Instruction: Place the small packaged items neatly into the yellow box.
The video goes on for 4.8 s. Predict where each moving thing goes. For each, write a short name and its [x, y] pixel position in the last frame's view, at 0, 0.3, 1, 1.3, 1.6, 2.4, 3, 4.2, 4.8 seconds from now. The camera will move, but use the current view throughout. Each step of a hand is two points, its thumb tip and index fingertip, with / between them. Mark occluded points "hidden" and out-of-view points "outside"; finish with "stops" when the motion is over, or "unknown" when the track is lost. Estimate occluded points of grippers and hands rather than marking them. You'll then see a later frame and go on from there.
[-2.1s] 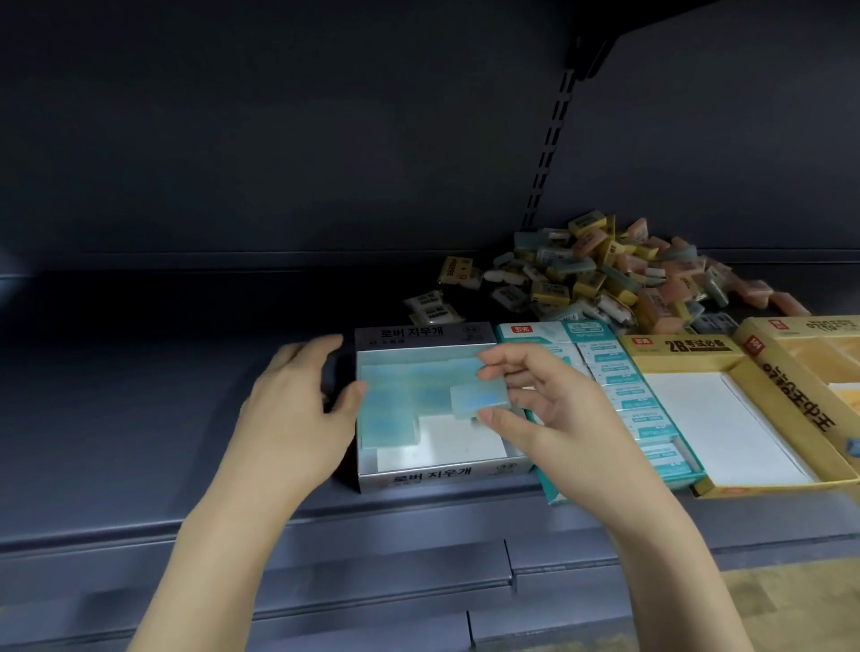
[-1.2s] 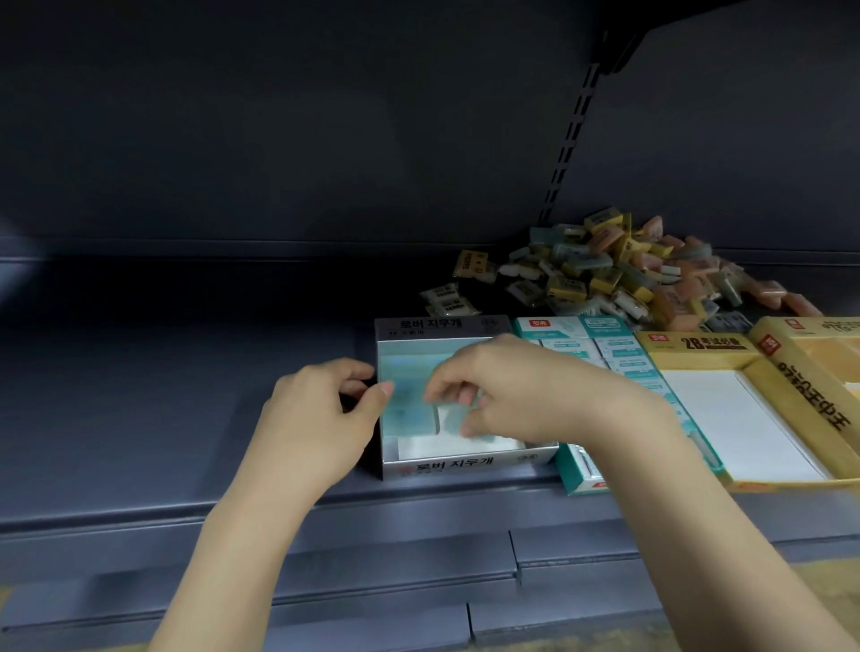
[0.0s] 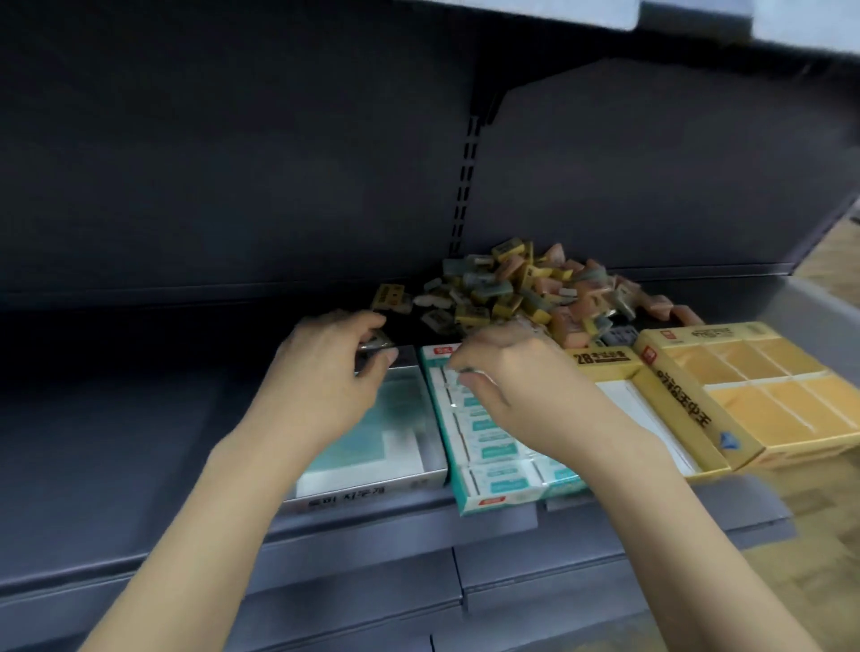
light blue eraser: hidden hidden hidden hidden hidden [309, 340] [310, 335] [340, 402] [302, 402]
light blue eraser: hidden hidden hidden hidden hidden [420, 336] [407, 338] [406, 427] [407, 433]
left hand: [391, 346]/[386, 314] [497, 294]/[505, 248] [522, 292]/[526, 268] [484, 282]/[494, 261] [467, 294]/[473, 261] [316, 352]/[319, 321] [314, 338]/[341, 324] [346, 419]/[361, 391] [308, 415]/[319, 389]
right hand: [467, 374]/[454, 373] [596, 359]/[547, 337] [560, 299]/[520, 275] [554, 310]/[511, 282] [542, 300]/[510, 272] [427, 356]/[425, 339] [414, 343]/[405, 312] [398, 409]/[403, 412] [404, 416]/[406, 413]

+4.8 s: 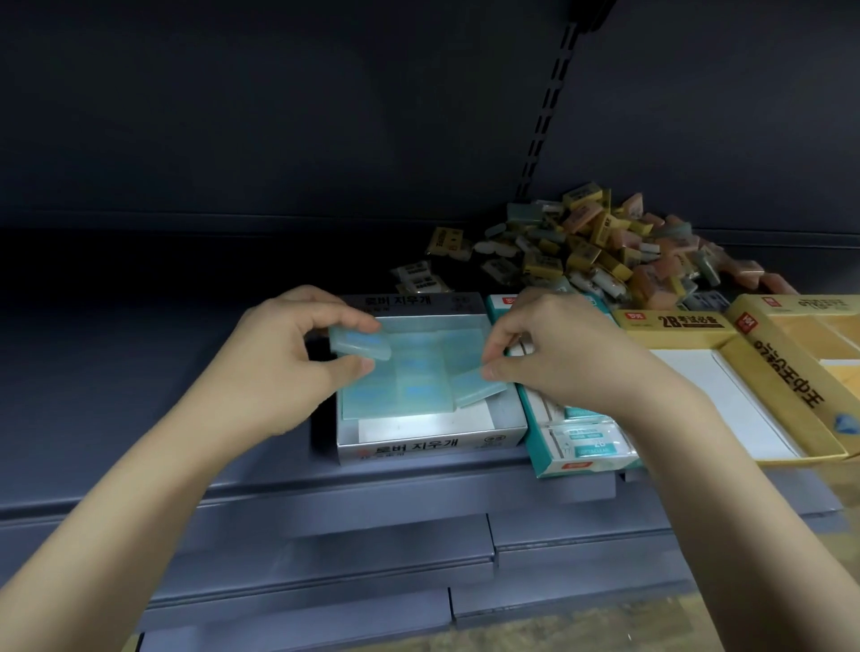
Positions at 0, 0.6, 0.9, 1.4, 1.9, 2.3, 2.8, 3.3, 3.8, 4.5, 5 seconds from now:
light blue eraser: [360, 344] [373, 391] [370, 409] [372, 423] stops
light blue eraser: hidden hidden hidden hidden hidden hidden hidden hidden hidden [555, 242] [418, 341]
left hand: [373, 357]/[388, 328] [387, 399]/[396, 381] [385, 408]/[394, 403] [384, 405]/[385, 406] [393, 387]/[383, 324] [490, 274]/[493, 273] [568, 220]/[580, 201] [546, 240]/[551, 225] [559, 215]/[577, 202] [563, 246]/[560, 211] [404, 342]/[452, 325]
right hand: [474, 367]/[476, 364] [470, 396]/[474, 376] [480, 378]/[476, 385] [479, 379]/[476, 382] [480, 371]/[482, 383] [561, 308]/[536, 302] [703, 318]/[668, 304] [706, 297]/[653, 266] [683, 281]/[657, 240] [686, 248]/[660, 245] [565, 312]/[550, 300]

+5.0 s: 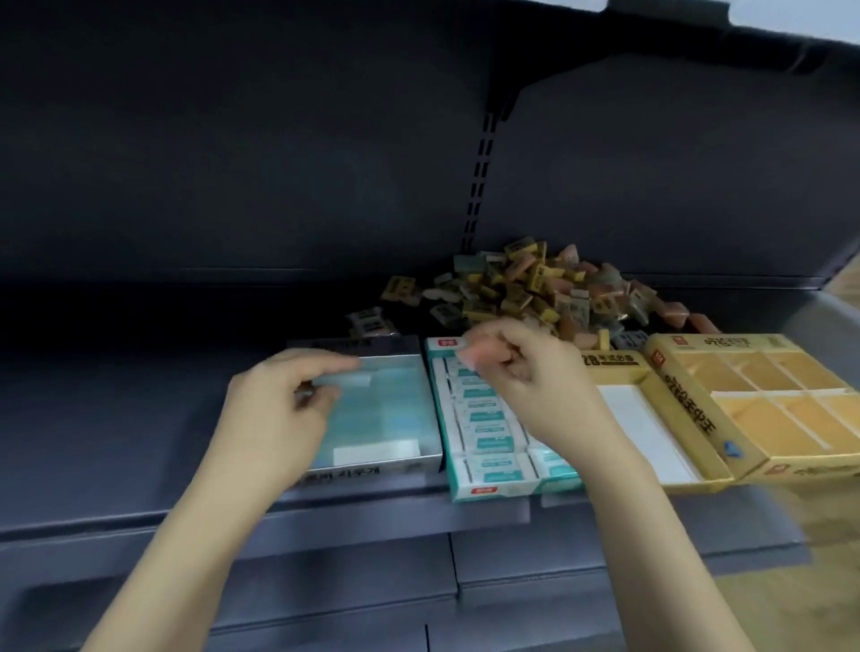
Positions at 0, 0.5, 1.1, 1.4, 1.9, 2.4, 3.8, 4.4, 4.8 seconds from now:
light blue eraser: [344, 380] [283, 394] [265, 403] [298, 414] [333, 417] [358, 448] stops
pink eraser: [484, 352] [420, 397] [384, 426] [398, 413] [430, 393] [437, 393] [399, 372] [396, 370] [403, 369]
left hand: [333, 381]/[370, 367] [282, 399]/[295, 358] [278, 407]/[282, 372] [302, 406]/[303, 383] [327, 400]/[348, 377] [357, 424]/[362, 438] [278, 394]/[273, 381] [287, 398]/[294, 358] [293, 387]/[301, 350]
right hand: [476, 353]/[460, 343] [420, 402]/[414, 388] [386, 423]/[376, 414] [398, 408]/[385, 403] [428, 389]/[420, 380] [427, 389]/[425, 384] [402, 359]/[401, 357] [403, 360]/[396, 354] [453, 342]/[448, 345]

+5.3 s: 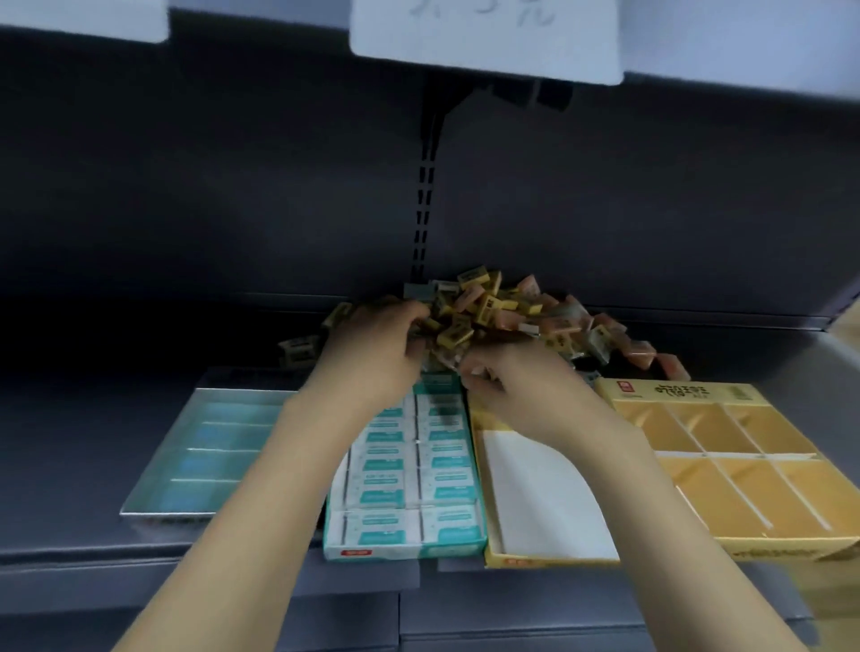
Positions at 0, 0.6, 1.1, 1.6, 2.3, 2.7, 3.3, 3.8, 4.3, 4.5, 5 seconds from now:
pink eraser: hidden hidden hidden [440, 276] [391, 293] [280, 318] [255, 349] [267, 371] [306, 455] [300, 454] [317, 441]
pink eraser: hidden hidden hidden [503, 316] [433, 317] [336, 355] [328, 364] [335, 382] [358, 401] [366, 402] [374, 406]
left hand: [420, 330]/[431, 302] [475, 295]/[476, 296] [462, 290]/[459, 286] [451, 267]/[433, 269] [396, 291]/[405, 288] [289, 342]/[287, 307] [241, 330]/[251, 308] [270, 349]/[287, 325] [311, 420]/[333, 399] [280, 477]/[294, 439] [300, 419]/[293, 427]
right hand: [467, 368]/[456, 375] [537, 370]/[508, 345] [531, 325]/[491, 304] [512, 327]/[501, 310] [443, 333]/[429, 321] [338, 376]/[325, 354] [338, 355]/[335, 366] [339, 375]/[336, 375] [369, 379]/[354, 371] [375, 388]/[370, 381] [368, 400]/[376, 388]

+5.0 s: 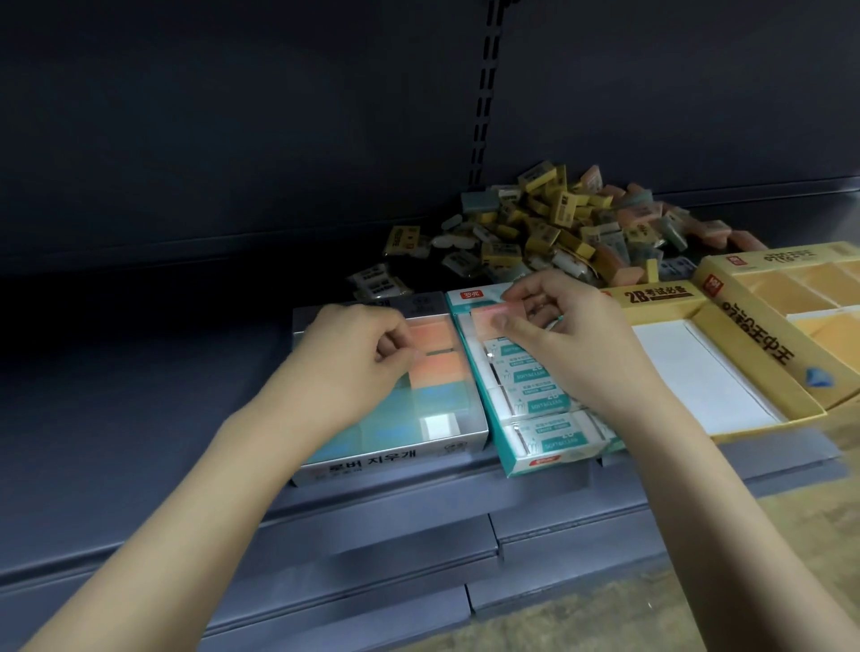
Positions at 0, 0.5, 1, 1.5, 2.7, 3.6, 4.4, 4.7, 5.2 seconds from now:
pink eraser: [497, 320] [490, 323] [467, 333] [442, 395] stops
left hand: [420, 347]/[417, 356] [427, 375]/[419, 355] [418, 354]/[405, 331] [356, 336]/[356, 335] [470, 218]/[489, 195] [493, 197]/[500, 181] [547, 191]/[552, 169] [551, 184]/[535, 167] [479, 185]/[473, 177]
right hand: [493, 313]/[501, 299] [488, 332]/[484, 302] [462, 345]/[455, 317] [435, 399]/[426, 383] [616, 306]/[585, 300] [684, 228]/[628, 191] [638, 210]/[613, 189] [655, 197]/[634, 188] [579, 190]/[566, 169]

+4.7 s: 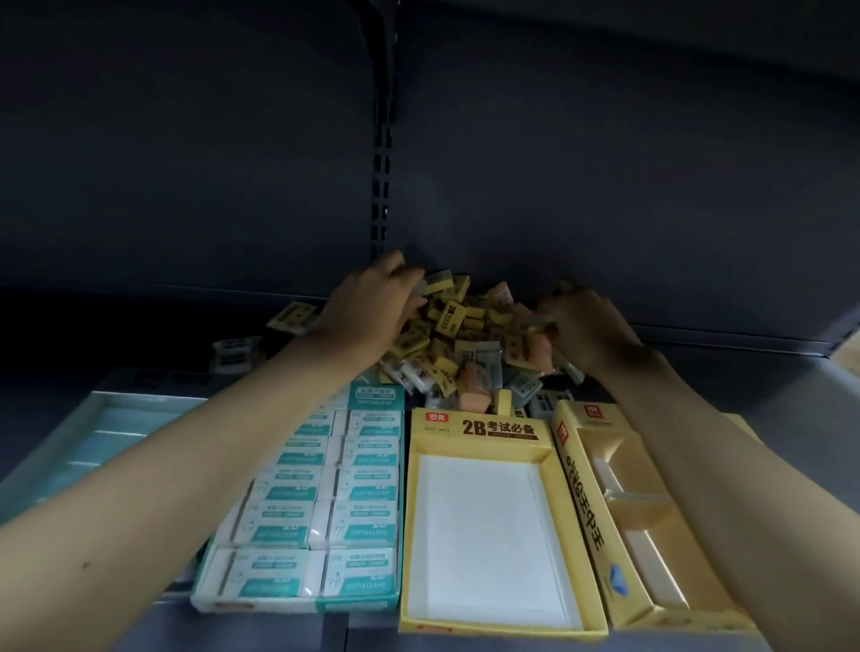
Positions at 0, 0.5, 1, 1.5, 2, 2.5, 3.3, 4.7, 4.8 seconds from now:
light blue eraser: hidden [303, 302] [33, 357] outside [63, 388] [109, 410] [115, 411] stops
light blue eraser: hidden [392, 304] [162, 378] [159, 381] [187, 396] [182, 401] [177, 413] stops
left hand: [419, 293]/[411, 273] [306, 284]/[307, 275] [48, 345]/[56, 336] [26, 368]/[28, 333] [90, 381]/[102, 349] [113, 381]/[140, 378] [137, 418]/[162, 351] [93, 367]/[123, 336] [103, 366]/[132, 335]
right hand: [553, 323]/[538, 309] [398, 307]/[396, 285] [167, 383]/[149, 364] [168, 388]/[158, 347] [197, 391]/[190, 373] [193, 393]/[186, 377] [188, 395]/[187, 392] [187, 416]/[185, 402] [182, 430]/[191, 399]

